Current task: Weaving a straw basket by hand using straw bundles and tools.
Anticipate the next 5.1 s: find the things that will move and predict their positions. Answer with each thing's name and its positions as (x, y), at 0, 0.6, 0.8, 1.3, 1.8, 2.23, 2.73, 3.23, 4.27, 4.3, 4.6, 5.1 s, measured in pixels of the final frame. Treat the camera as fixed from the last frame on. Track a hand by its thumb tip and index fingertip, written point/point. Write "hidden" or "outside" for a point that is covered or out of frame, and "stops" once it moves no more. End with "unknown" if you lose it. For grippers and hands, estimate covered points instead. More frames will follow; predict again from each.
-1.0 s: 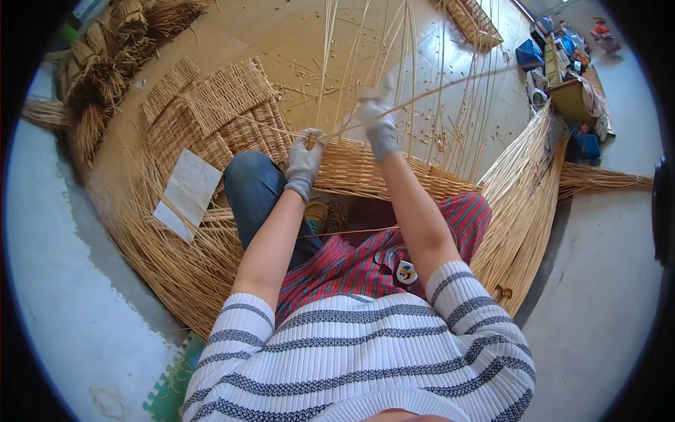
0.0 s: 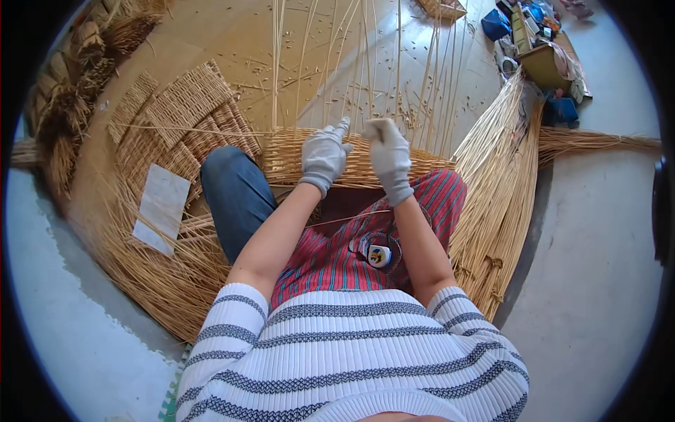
partly woven straw basket: (356, 160) (349, 162) (350, 161) (346, 157) (329, 158) (353, 162) (355, 157) (351, 161) (354, 156) (352, 156) (346, 160) (339, 155)
long straw weaving strand: (359, 134) (319, 130) (322, 141) (339, 122) (358, 103) (328, 97) (349, 88) (336, 89) (311, 122) (308, 122) (260, 108) (264, 104)
left hand: (351, 144)/(345, 121) (307, 127)/(300, 134) (322, 145)/(315, 142) (351, 170)/(353, 169) (280, 150)/(267, 139) (289, 143)/(281, 125) (298, 137)/(279, 126) (301, 136)/(278, 127) (293, 135)/(275, 121) (293, 137)/(274, 124) (262, 125)/(266, 125) (274, 122)/(273, 122)
right hand: (369, 130)/(369, 127) (325, 138)/(338, 137) (327, 136)/(338, 137) (344, 138)/(337, 135) (344, 138)/(342, 131) (284, 125)/(299, 120) (293, 116)/(297, 109) (288, 122)/(294, 110) (298, 130)/(300, 126) (291, 130)/(292, 125) (240, 115)/(239, 113) (256, 97)/(252, 94)

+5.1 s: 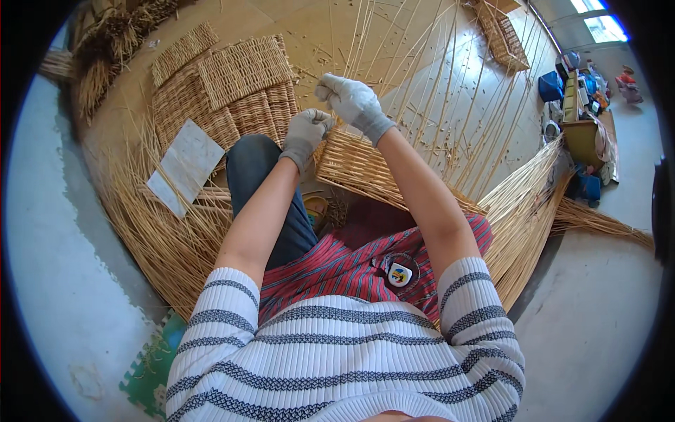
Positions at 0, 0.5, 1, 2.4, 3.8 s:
partly woven straw basket: (385, 174) (389, 179) (402, 182) (389, 177) (389, 176)
long straw weaving strand: (329, 100) (368, 149) (377, 143) (389, 85) (393, 115)
left hand: (332, 121)/(331, 120) (339, 144)/(339, 133) (361, 144)/(364, 142) (342, 138)/(331, 129) (340, 127)/(341, 127)
right hand: (326, 92)/(322, 87) (389, 143)/(386, 142) (386, 148)/(390, 153) (364, 119)/(372, 112) (383, 125)/(383, 121)

